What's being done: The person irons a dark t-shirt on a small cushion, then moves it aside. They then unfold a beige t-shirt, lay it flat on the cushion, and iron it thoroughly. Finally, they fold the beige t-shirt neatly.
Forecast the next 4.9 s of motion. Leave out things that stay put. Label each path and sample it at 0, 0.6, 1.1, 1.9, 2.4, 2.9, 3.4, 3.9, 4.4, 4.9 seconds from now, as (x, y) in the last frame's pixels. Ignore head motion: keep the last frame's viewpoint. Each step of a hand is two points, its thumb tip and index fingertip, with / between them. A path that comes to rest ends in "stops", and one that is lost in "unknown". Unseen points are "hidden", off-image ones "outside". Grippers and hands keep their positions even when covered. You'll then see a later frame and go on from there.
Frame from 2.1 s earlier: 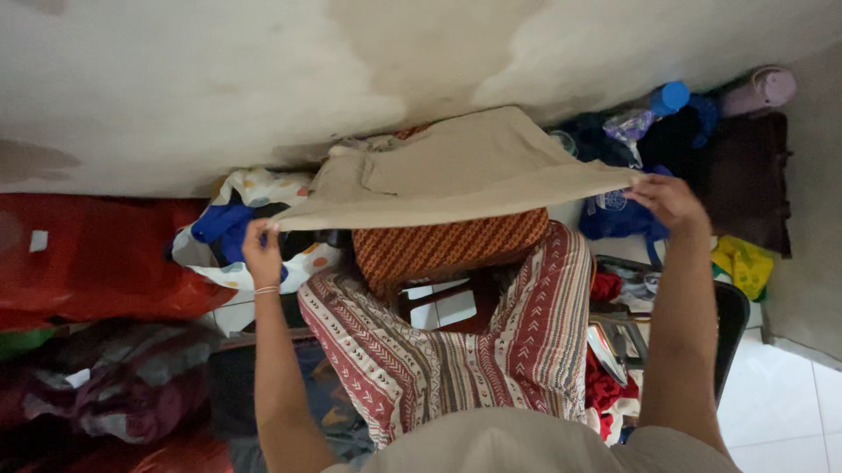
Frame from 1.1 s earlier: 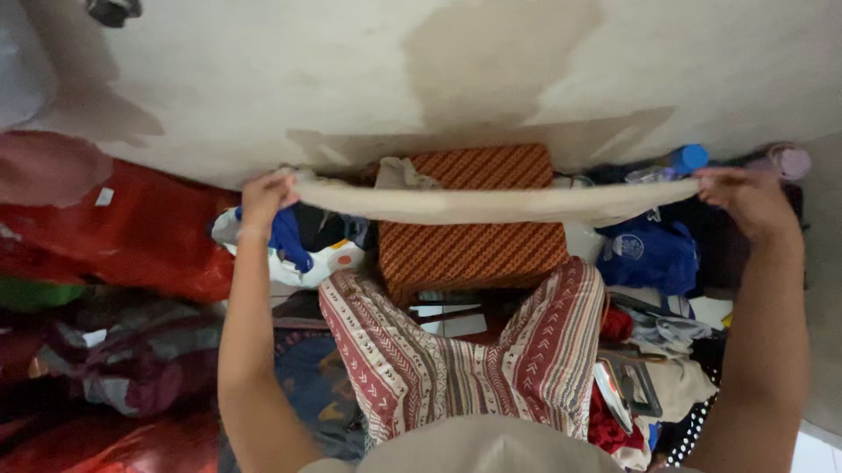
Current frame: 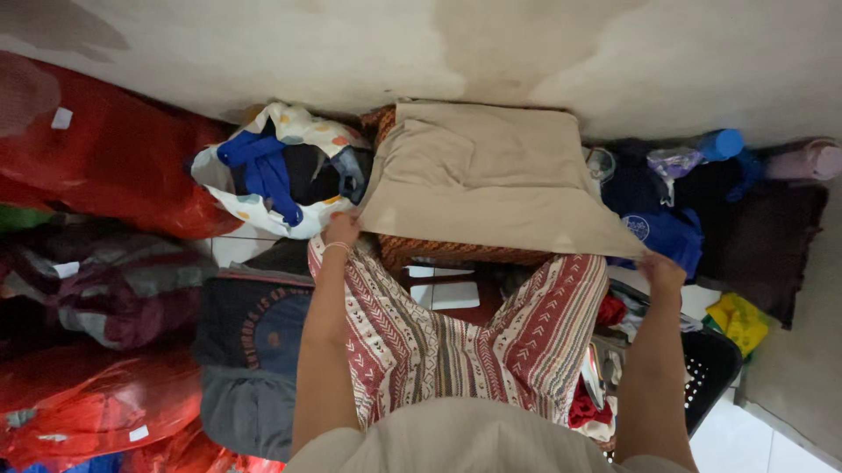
left hand: (362, 218)/(358, 213) (380, 212)/(363, 197) (377, 219)/(369, 206) (384, 251)/(368, 246) (394, 184)/(386, 177) (398, 134)/(393, 140) (404, 136)/(403, 122) (388, 126)/(384, 124) (384, 130)/(380, 117) (388, 238)/(384, 216)
right hand: (646, 243)/(644, 240) (559, 226)/(573, 214) (570, 266)/(583, 234) (581, 268)/(585, 259) (507, 183)/(506, 177) (459, 147)/(458, 147) (460, 143)/(452, 128) (461, 149)/(459, 139) (462, 146)/(464, 132) (445, 241)/(448, 225)

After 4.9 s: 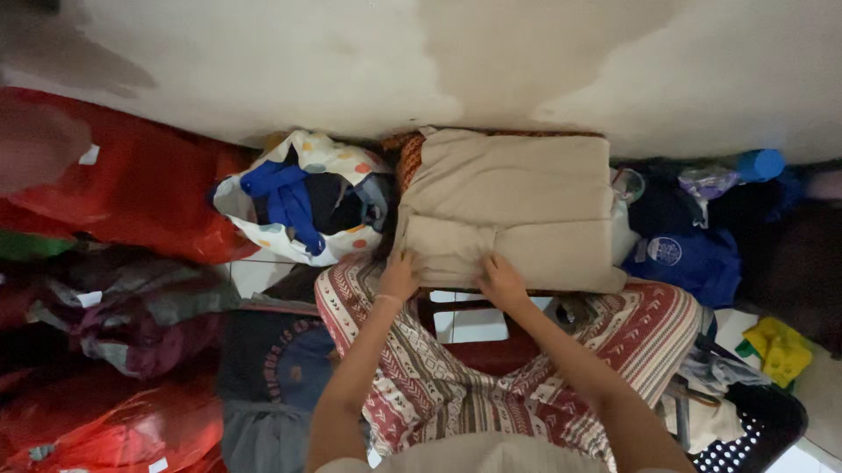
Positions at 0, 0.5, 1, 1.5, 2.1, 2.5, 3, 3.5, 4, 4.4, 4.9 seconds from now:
left hand: (417, 275)/(413, 253) (421, 280)/(419, 273) (415, 225)/(400, 225) (411, 219)/(400, 209) (421, 265)/(421, 239) (413, 268)/(409, 226) (420, 248)/(414, 224) (429, 150)/(419, 135) (419, 125)/(417, 113) (440, 134)/(421, 118) (417, 175)/(414, 158)
right hand: (477, 280)/(479, 264) (477, 286)/(477, 277) (490, 231)/(500, 227) (487, 235)/(503, 222) (474, 276)/(472, 249) (478, 281)/(480, 244) (518, 243)/(523, 229) (606, 169)/(609, 152) (603, 151)/(599, 123) (593, 147)/(600, 120) (642, 214)/(648, 203)

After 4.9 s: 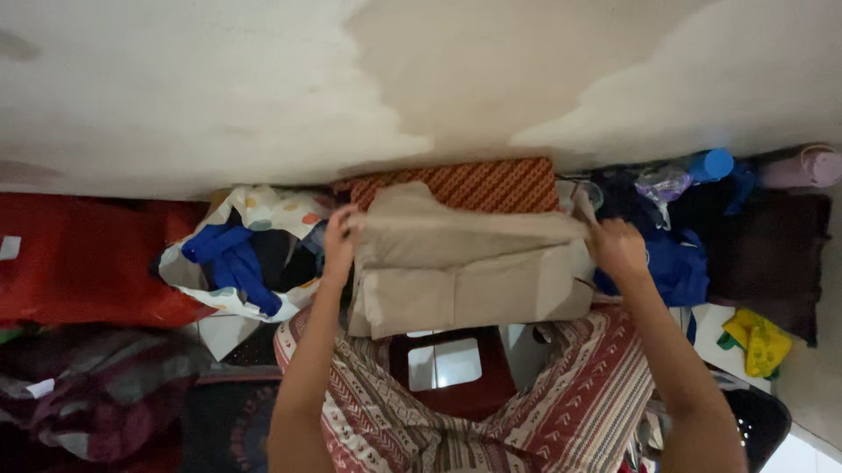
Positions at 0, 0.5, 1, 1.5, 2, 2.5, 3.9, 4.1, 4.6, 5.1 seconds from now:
beige t-shirt: (467, 267) (460, 284) (460, 285) (455, 287) (450, 293) (455, 293) (461, 282) stops
left hand: (360, 228)/(355, 212) (380, 285)/(360, 268) (372, 283)/(361, 261) (366, 270)/(380, 243) (388, 268)/(405, 253) (391, 288)/(400, 276) (373, 249)/(355, 235) (377, 275)/(368, 262) (375, 291)/(370, 283) (375, 310)/(368, 302)
right hand: (590, 242)/(594, 230) (495, 285)/(498, 273) (429, 261)/(426, 230) (424, 264)/(426, 250) (428, 288)/(422, 280) (437, 315)/(437, 304) (447, 256)/(451, 244) (445, 270)/(456, 257) (445, 283)/(445, 256) (446, 296)/(443, 285)

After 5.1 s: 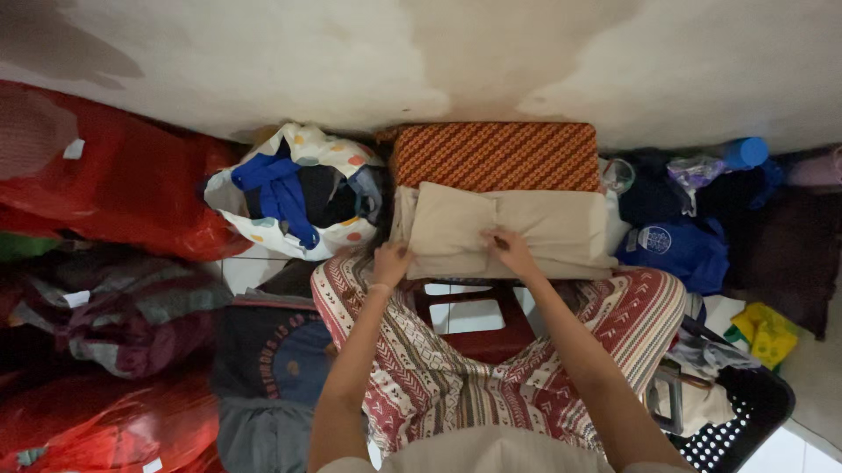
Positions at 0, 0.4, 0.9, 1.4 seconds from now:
left hand: (414, 251)/(407, 243) (420, 220)/(415, 217) (406, 198)/(406, 182) (397, 172)/(393, 171)
right hand: (487, 243)/(484, 232) (483, 224)/(479, 206) (501, 195)/(495, 184) (501, 186)/(498, 178)

